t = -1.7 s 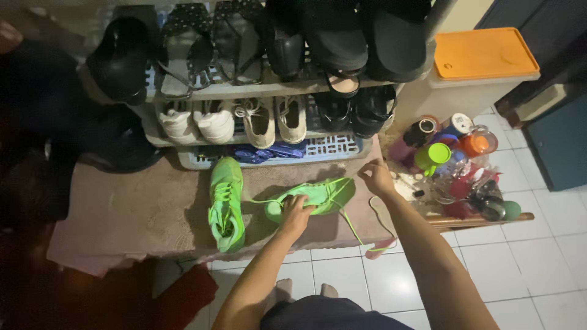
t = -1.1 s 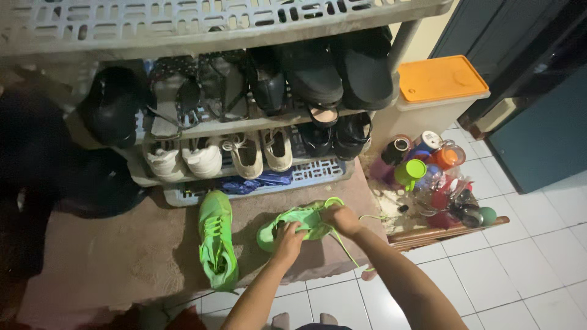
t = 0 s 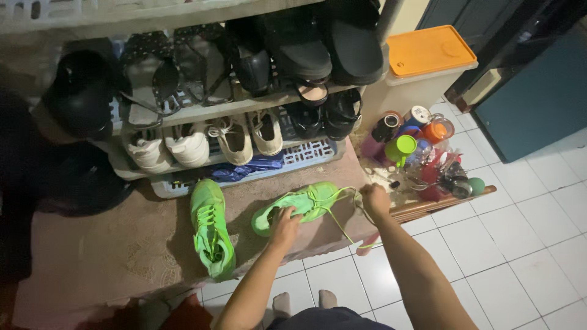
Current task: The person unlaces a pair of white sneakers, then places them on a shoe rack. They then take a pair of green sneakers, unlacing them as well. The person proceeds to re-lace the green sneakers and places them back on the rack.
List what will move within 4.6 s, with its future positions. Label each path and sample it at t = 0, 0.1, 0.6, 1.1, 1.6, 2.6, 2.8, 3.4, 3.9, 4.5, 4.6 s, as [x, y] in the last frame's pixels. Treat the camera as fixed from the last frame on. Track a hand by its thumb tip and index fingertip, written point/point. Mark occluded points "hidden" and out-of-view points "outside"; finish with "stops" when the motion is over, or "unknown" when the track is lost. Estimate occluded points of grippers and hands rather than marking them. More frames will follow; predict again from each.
neon green shoelace: [345, 205] [346, 206] [349, 204] [340, 212] [345, 205] [328, 211] [329, 210] [355, 196] [356, 193] [354, 196] [354, 198]
left hand: [297, 225]/[302, 216] [296, 223]/[302, 215] [295, 222]/[303, 215] [295, 219]/[301, 211] [293, 218]/[298, 214] [290, 214]/[297, 209] stops
right hand: [361, 191]/[360, 191] [363, 196]/[363, 195] [319, 207]/[317, 204] [332, 209]/[329, 197] [306, 200]/[307, 200] [325, 180]/[321, 190] [340, 174]/[338, 184] [412, 182]/[410, 186] [318, 193]/[316, 184] [384, 180]/[387, 182] [386, 182]/[386, 186]

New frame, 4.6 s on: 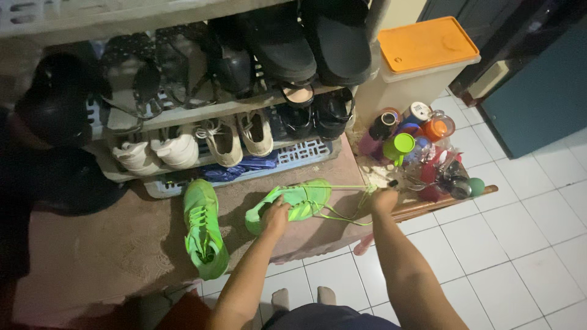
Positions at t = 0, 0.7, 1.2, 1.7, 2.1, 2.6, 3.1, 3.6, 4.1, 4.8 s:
neon green shoelace: [349, 198] [355, 196] [351, 203] [359, 199] [361, 200] [360, 198] [364, 198] [328, 193] [359, 199] [361, 199]
left hand: [284, 211]/[289, 208] [286, 213]/[290, 209] [283, 213]/[289, 210] [285, 214]/[292, 208] [288, 213]/[293, 209] [304, 205]/[306, 201] [315, 197]/[310, 198] [255, 160]/[255, 162] [284, 211]/[284, 206] [283, 216]/[279, 203]
right hand: [381, 182]/[381, 186] [310, 188]/[310, 184] [322, 179]/[324, 177] [317, 206]/[317, 201] [330, 197]/[326, 193] [329, 202]/[330, 199] [316, 204]/[318, 204] [340, 182]/[345, 173] [328, 203]/[325, 199] [312, 198]/[309, 196]

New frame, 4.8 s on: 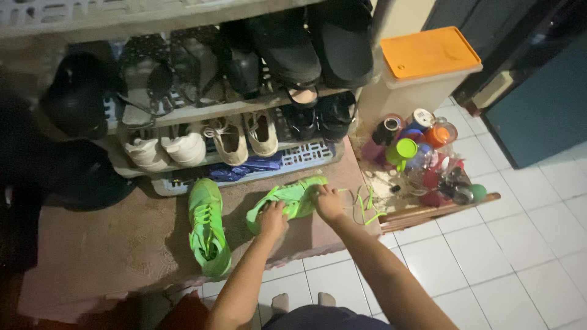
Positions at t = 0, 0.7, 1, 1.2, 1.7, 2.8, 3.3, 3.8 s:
left hand: [286, 216]/[283, 204] [287, 214]/[283, 203] [286, 215]/[282, 204] [286, 214]/[283, 203] [286, 213]/[285, 204] [285, 216]/[289, 210] [288, 222]/[294, 215] [294, 224]/[299, 218]
right hand: [315, 200]/[312, 198] [339, 194]/[341, 190] [317, 196]/[313, 192] [328, 191]/[328, 190] [309, 195]/[307, 195] [310, 187]/[309, 191] [318, 179]/[313, 182] [313, 170]/[306, 173]

